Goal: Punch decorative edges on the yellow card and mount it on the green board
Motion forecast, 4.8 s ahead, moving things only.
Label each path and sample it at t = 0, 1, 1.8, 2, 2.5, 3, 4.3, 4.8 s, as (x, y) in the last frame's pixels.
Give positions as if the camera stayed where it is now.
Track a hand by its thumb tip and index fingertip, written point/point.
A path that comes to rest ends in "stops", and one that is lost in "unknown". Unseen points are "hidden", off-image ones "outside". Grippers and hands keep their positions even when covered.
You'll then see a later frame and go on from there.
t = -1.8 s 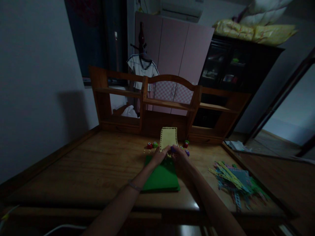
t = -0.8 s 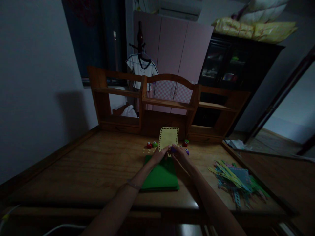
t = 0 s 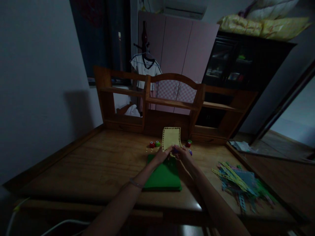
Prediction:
yellow card with punched edges: (171, 138) hidden (166, 135) (165, 135) (166, 137) (172, 132) (170, 137) (169, 138)
right hand: (176, 146)/(174, 150) (180, 142)/(179, 152) (174, 148)/(175, 144) (174, 149)/(174, 148) (180, 144)/(176, 147) (179, 144)/(178, 146) unknown

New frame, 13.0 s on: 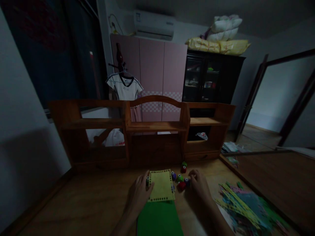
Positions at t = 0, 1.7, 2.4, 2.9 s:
yellow card with punched edges: (161, 186) (134, 161) (155, 168) (153, 168)
left hand: (151, 182)/(148, 171) (135, 175)/(134, 170) (152, 177)/(151, 173) (150, 178)/(150, 174)
right hand: (193, 176)/(189, 177) (178, 178)/(176, 172) (168, 187)/(163, 179) (167, 193)/(163, 185)

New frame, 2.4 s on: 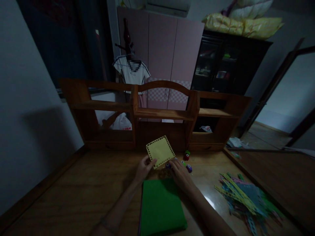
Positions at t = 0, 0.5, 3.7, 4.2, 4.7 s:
yellow card with punched edges: (160, 152) (158, 152) (174, 163) (174, 162) (177, 157)
right hand: (171, 170)/(167, 163) (171, 175)/(168, 167) (178, 169)/(177, 160) (178, 169)/(177, 160) (180, 167)/(180, 157)

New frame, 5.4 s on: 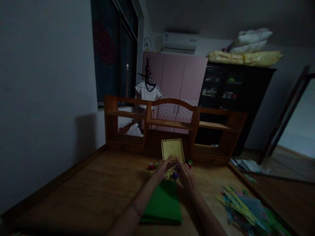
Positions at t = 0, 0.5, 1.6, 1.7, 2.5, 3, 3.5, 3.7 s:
yellow card with punched edges: (173, 151) (163, 151) (164, 154) (164, 154) (170, 156) stops
purple craft punch: (175, 175) (175, 175) (184, 164) (185, 164) (186, 165) (182, 168) stops
left hand: (173, 157)/(174, 158) (166, 158)/(168, 161) (168, 161)/(169, 162) (168, 161)/(169, 162) (171, 164)/(173, 168) (173, 165)/(174, 168) (173, 164)/(174, 167) (173, 165)/(175, 171)
right hand: (179, 170)/(178, 158) (179, 166)/(181, 155) (187, 163)/(183, 161) (186, 163)/(184, 161) (190, 161)/(186, 168) (185, 164)/(181, 171) stops

